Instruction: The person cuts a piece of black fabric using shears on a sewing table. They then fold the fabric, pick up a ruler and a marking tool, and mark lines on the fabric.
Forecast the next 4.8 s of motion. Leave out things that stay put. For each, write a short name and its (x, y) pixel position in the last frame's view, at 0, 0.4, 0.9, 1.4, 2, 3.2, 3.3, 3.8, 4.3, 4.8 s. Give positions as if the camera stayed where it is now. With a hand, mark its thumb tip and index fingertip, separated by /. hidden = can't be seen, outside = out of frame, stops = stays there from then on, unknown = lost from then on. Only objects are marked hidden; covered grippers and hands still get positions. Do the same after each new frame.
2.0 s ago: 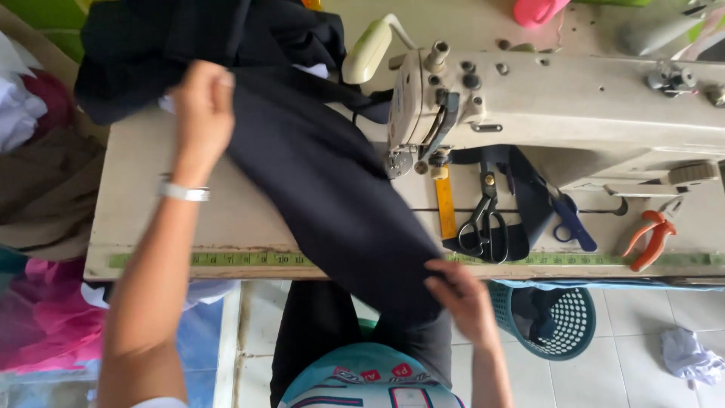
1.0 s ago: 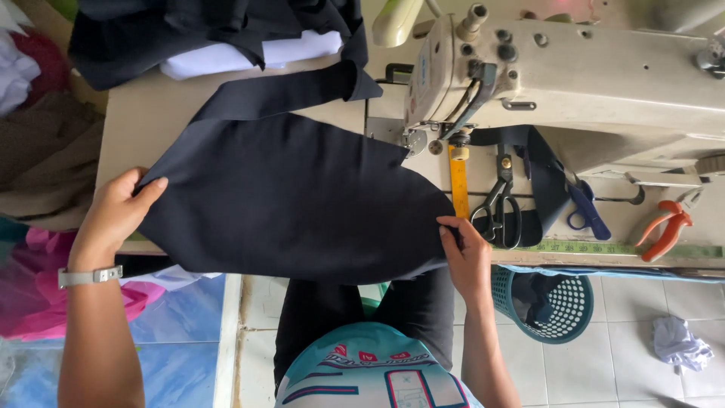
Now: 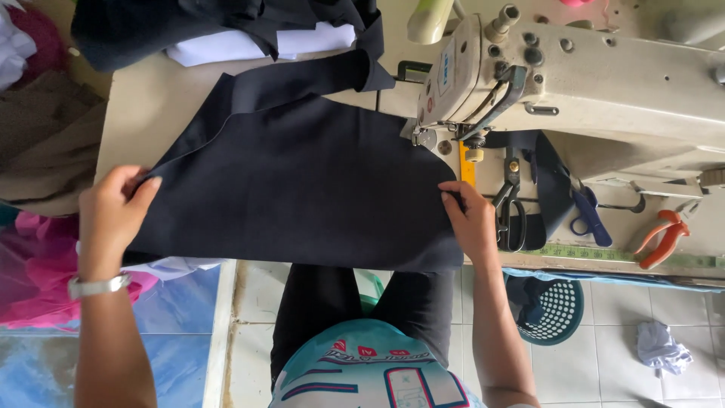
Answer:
large black fabric piece: (300, 181) (303, 177) (354, 182) (372, 203) (317, 189) (311, 176) (312, 182) (317, 181) (288, 191) (262, 188)
left hand: (154, 184)/(147, 177) (148, 133)/(143, 155) (410, 203)/(401, 202) (324, 199)/(314, 170) (240, 174)/(239, 161) (351, 216)/(354, 201) (385, 225)/(383, 206) (383, 212)/(385, 203) (173, 191)/(178, 192) (89, 158)/(89, 155)
right hand: (447, 197)/(440, 189) (444, 201)/(439, 191) (450, 197)/(433, 196) (426, 202)/(434, 200) (380, 189)/(385, 189) (403, 204)/(407, 187) (412, 204)/(408, 187) (406, 215)/(403, 195) (372, 214)/(394, 189) (398, 199)/(394, 190)

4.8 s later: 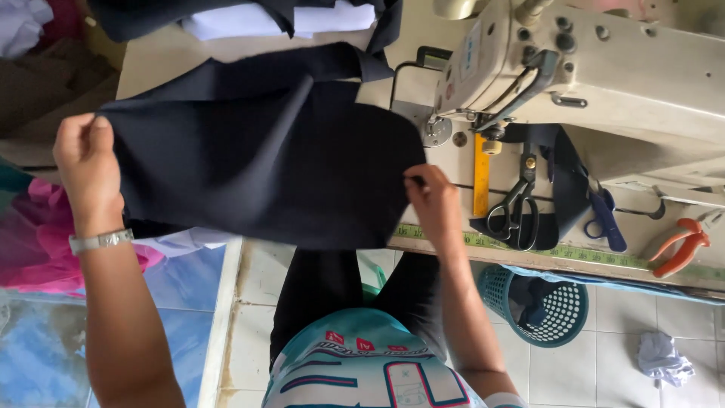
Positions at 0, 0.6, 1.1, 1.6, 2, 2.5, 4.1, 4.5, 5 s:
large black fabric piece: (272, 164) (276, 162) (281, 162) (272, 185) (321, 191) (332, 197) (30, 49) outside (268, 158)
left hand: (100, 122)/(101, 120) (133, 196)/(120, 184) (109, 180)/(100, 182) (84, 129)/(56, 128) (331, 172)/(333, 163) (326, 164)/(333, 163) unknown
right hand: (410, 184)/(406, 175) (409, 206)/(402, 184) (427, 251)/(402, 239) (427, 294)/(396, 277) (334, 181)/(339, 174) (343, 174)/(351, 166) outside (182, 8)/outside (381, 133)/(384, 134)

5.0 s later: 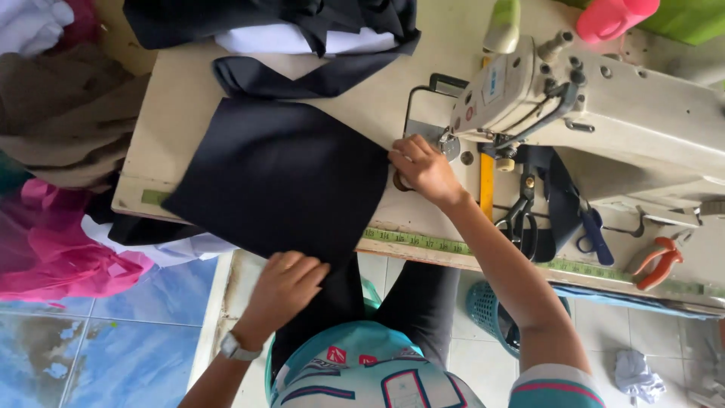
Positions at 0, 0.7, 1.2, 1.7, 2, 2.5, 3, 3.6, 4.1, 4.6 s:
large black fabric piece: (283, 176) (310, 188) (329, 182) (331, 174) (328, 170) (326, 169) (326, 156) (321, 166) (317, 164) (315, 170)
yellow ruler: (487, 184) (487, 184) (487, 184) (487, 184) (493, 183) (514, 267) (387, 209) (384, 211) (381, 209) (363, 212)
purple marking pen: (549, 188) (549, 188) (549, 188) hidden hidden hidden hidden hidden hidden (423, 239)
narrow dark fabric scrap: (563, 198) (563, 198) (563, 198) (563, 198) (563, 198) (563, 198) (563, 198) (563, 198) (572, 185) (564, 197)
left hand: (325, 283)/(329, 269) (351, 202)/(353, 166) (324, 145)/(324, 115) (341, 157)/(335, 126) (340, 155)/(336, 122) (338, 150)/(338, 117) (314, 130)/(326, 103) (347, 226)/(355, 204) (344, 225)/(352, 202) (320, 222)/(323, 200)
right hand: (391, 157)/(393, 158) (401, 172)/(395, 158) (352, 185)/(362, 155) (422, 192)/(430, 176) (492, 192)/(502, 172) (549, 333)/(545, 301) (467, 237)/(457, 230) (553, 189)/(564, 176) (524, 209)/(538, 203) (421, 241)/(422, 224)

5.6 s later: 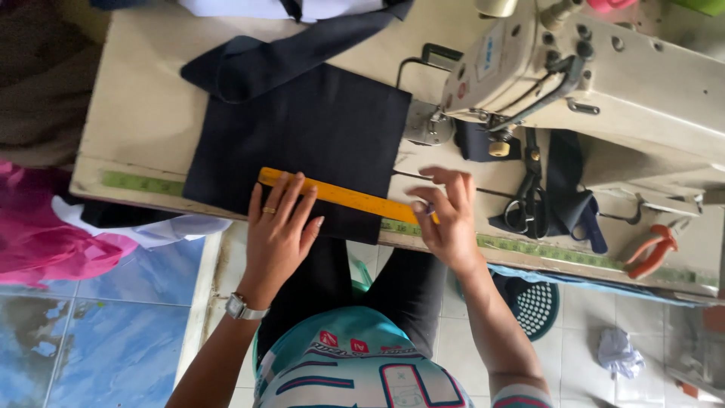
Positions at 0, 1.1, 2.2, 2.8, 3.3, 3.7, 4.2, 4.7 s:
large black fabric piece: (297, 150) (297, 150) (303, 173) (292, 176) (293, 176) (290, 182) stops
yellow ruler: (357, 201) (352, 204) (435, 208) (377, 154) (375, 151) (383, 156) (402, 169) (416, 175)
purple marking pen: (431, 213) (291, 143) (491, 231) (430, 171) (426, 166) (427, 156) (302, 77) (284, 81)
left hand: (325, 217)/(318, 188) (316, 219)/(312, 190) (333, 179)/(334, 145) (327, 168)/(322, 157) (328, 160)/(332, 135) stops
right hand: (412, 200)/(408, 196) (270, 144)/(275, 139) (473, 246)/(482, 227) (419, 190)/(429, 172) (415, 186)/(424, 168) (407, 161)/(410, 157) (288, 93)/(289, 92) (278, 85)/(288, 82)

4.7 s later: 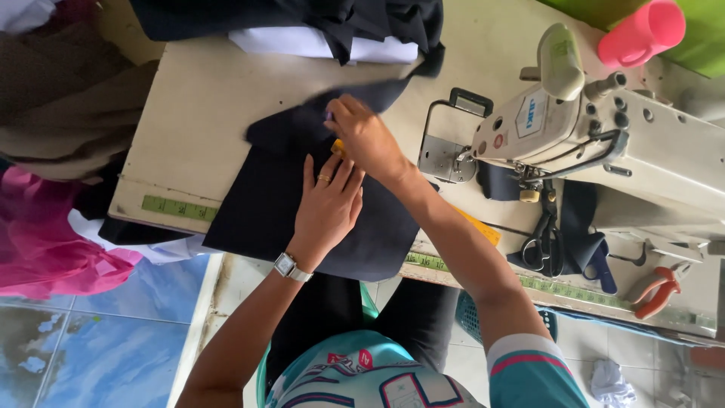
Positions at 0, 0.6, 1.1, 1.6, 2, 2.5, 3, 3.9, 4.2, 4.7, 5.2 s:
large black fabric piece: (317, 210) (317, 210) (321, 209) (348, 183) (353, 188) stops
yellow ruler: (453, 212) (413, 186) (455, 205) (423, 219) (393, 150) (389, 149) (390, 148) (312, 202) stops
purple marking pen: (330, 116) (449, 222) (482, 258) (450, 274) (412, 181) (408, 181) (410, 183) (337, 232) (318, 301) (303, 302) (303, 302)
left hand: (358, 187)/(363, 165) (363, 192)/(375, 161) (381, 195)/(361, 151) (382, 151)/(364, 119) (357, 153)/(356, 126) (319, 155)/(327, 147) (335, 168)/(336, 140) (310, 154)/(311, 123) (312, 154)/(315, 130) stops
right hand: (324, 119)/(333, 117) (451, 226)/(458, 214) (473, 260)/(474, 255) (433, 264)/(427, 267) (401, 181)/(403, 185) (399, 180)/(400, 182) (399, 181)/(400, 185) (326, 243)/(327, 222) (313, 306)/(312, 276) (299, 306)/(297, 276) (301, 307)/(302, 273)

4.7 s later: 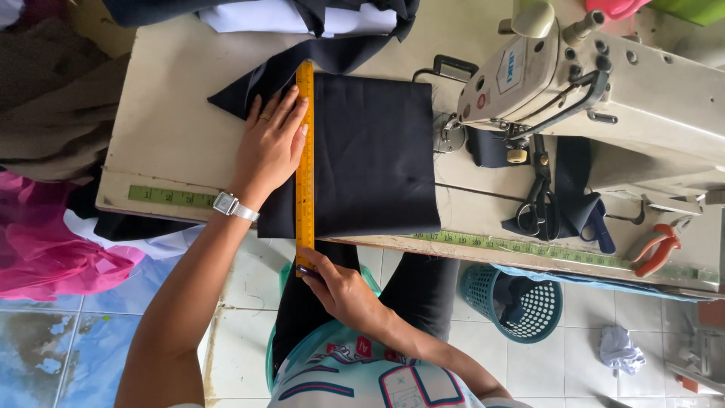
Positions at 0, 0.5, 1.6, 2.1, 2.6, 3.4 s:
yellow ruler: (305, 168) (305, 170) (311, 176) (311, 175) (307, 174) (504, 246)
purple marking pen: (308, 272) (309, 273) (338, 87) (324, 136) (328, 281) (546, 331)
left hand: (305, 125)/(308, 101) (304, 125)/(308, 102) (319, 165)/(310, 112) (313, 159)/(310, 105) (305, 162)/(306, 99) (401, 180)/(402, 145)
right hand: (305, 277)/(301, 247) (308, 278)/(305, 244) (329, 82)/(325, 70) (316, 134)/(312, 120) (326, 270)/(327, 294) (534, 335)/(530, 341)

